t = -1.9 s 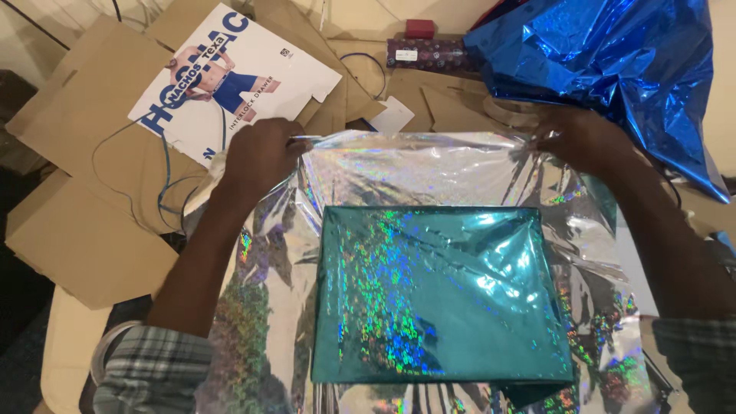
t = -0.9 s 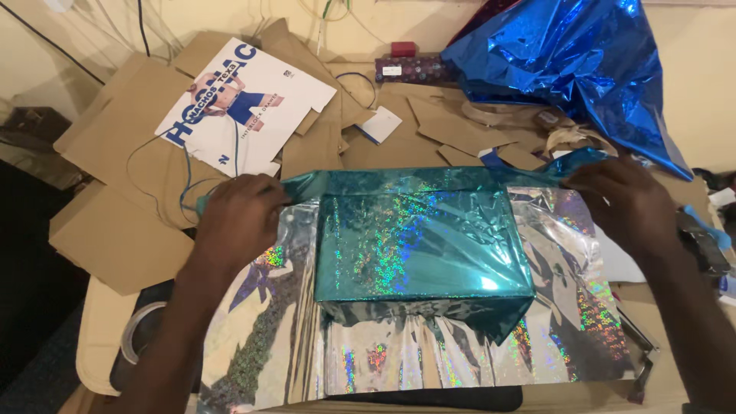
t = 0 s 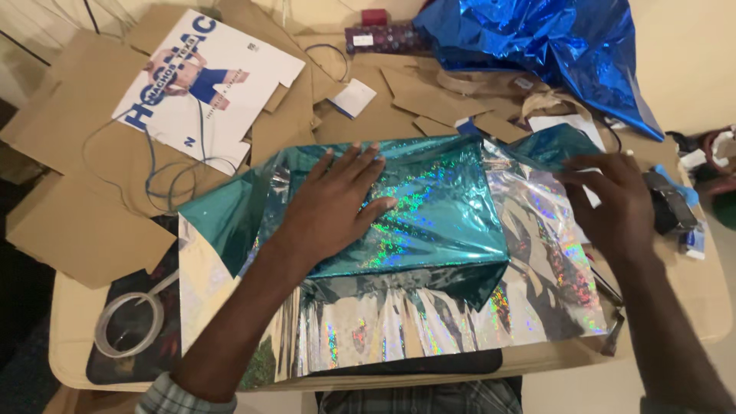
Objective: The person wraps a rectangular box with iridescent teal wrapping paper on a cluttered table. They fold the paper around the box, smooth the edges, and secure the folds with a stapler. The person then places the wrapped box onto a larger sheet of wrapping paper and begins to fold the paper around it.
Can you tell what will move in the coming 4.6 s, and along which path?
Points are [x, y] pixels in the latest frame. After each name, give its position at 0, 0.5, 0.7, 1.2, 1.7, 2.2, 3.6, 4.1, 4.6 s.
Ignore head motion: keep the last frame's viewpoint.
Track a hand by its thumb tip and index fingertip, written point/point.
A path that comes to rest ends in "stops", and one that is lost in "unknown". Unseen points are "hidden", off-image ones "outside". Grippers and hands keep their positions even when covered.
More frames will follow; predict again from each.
teal and silver iridescent wrapping sheet: [393, 253] [391, 257] [391, 258] [375, 257] [378, 258] [373, 258] [371, 256] [367, 254] [390, 265]
metal stapler with pink tips: [613, 308] [613, 308] [613, 308] [613, 308] [613, 298] [534, 173] [415, 139] [684, 231] [633, 264]
left hand: [390, 204]/[378, 160] [393, 202]/[379, 159] [394, 205]/[379, 161] [391, 209]/[377, 163] [391, 206]/[374, 165] [392, 208]/[372, 168] [389, 207]/[370, 168] [369, 252]/[364, 217] [392, 390]/[390, 347]
right hand: [567, 185]/[565, 181] [439, 356]/[432, 327] [438, 347]/[427, 335] [563, 294]/[569, 281] [610, 286]/[621, 273] [562, 192]/[559, 161] [444, 146]/[428, 130] [715, 220]/outside [642, 259]/[648, 241]

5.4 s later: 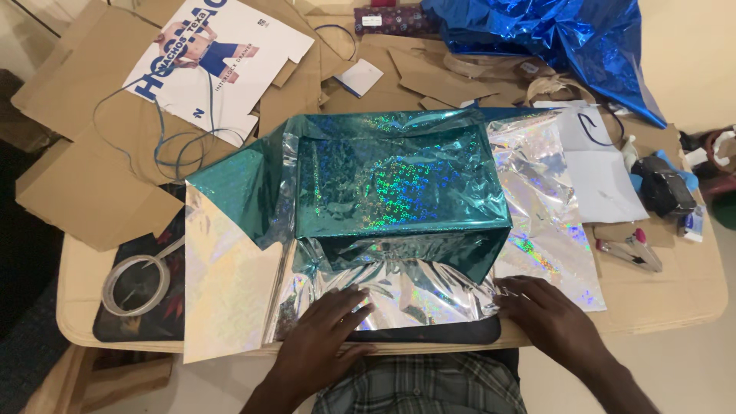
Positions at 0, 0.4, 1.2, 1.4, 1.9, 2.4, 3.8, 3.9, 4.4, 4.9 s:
teal foil-wrapped rectangular box: [399, 186] [399, 186] [399, 186] [399, 186] [399, 186] [403, 181] [410, 149] [409, 150] stops
teal and silver iridescent wrapping sheet: [391, 230] [386, 230] [390, 226] [388, 223] [391, 218] [390, 195] [404, 159] [401, 159] stops
left hand: [371, 349]/[366, 307] [386, 343]/[372, 302] [336, 312]/[340, 301] [333, 312]/[341, 295] [309, 304]/[321, 288] [310, 264]/[301, 257] [301, 124]/[282, 135] [301, 119]/[285, 129] [430, 158]/[425, 107] [404, 162]/[418, 111]
right hand: [515, 319]/[499, 299] [523, 306]/[515, 291] [504, 309]/[485, 296] [501, 304]/[488, 293] [520, 284]/[506, 274] [516, 238]/[519, 230] [518, 106]/[519, 111] [516, 105]/[517, 110] [518, 114]/[521, 117] outside

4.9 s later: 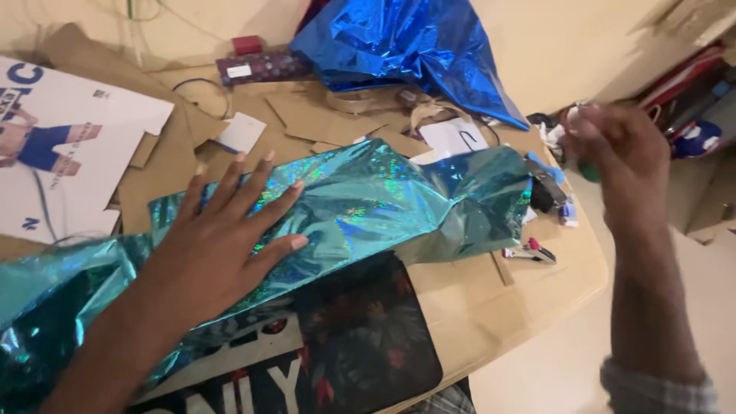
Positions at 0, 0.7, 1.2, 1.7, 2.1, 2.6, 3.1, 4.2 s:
teal foil-wrapped rectangular box: [301, 230] [299, 233] [289, 236] [283, 238] [291, 233] stops
teal and silver iridescent wrapping sheet: [287, 241] [257, 266] [242, 270] [233, 271] [239, 267] stops
metal stapler with pink tips: [529, 252] [425, 231] [299, 205] [302, 197] [299, 200] [318, 193] [309, 196] [308, 204]
left hand: [296, 248]/[297, 187] [284, 247]/[279, 221] [275, 244]/[271, 210] [272, 245]/[270, 208] [271, 244]/[268, 209] [276, 243]/[271, 204] [283, 252]/[270, 204] [281, 251]/[267, 208]
right hand: [578, 138]/[581, 125] [579, 222]/[573, 196] [317, 210]/[300, 192] [334, 200]/[304, 197] [345, 200]/[306, 199] [342, 199]/[315, 188] [320, 206]/[309, 193] [304, 209]/[288, 179]

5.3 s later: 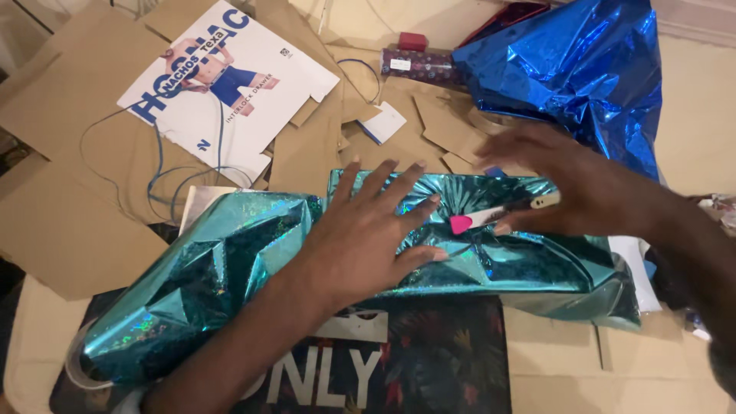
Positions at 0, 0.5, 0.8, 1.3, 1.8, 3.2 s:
teal foil-wrapped rectangular box: [449, 236] [463, 251] [471, 255] [486, 256] [474, 260] [423, 275]
teal and silver iridescent wrapping sheet: [391, 251] [420, 262] [441, 267] [463, 266] [445, 268] [392, 275]
metal stapler with pink tips: [504, 213] [581, 277] [611, 302] [647, 332] [636, 377] hidden
left hand: [439, 258]/[432, 204] [444, 270]/[439, 201] [446, 272]/[441, 200] [444, 258]/[438, 196] [433, 251]/[426, 196] [415, 270]/[410, 232]
right hand: [497, 233]/[475, 170] [688, 213]/[683, 186] unknown

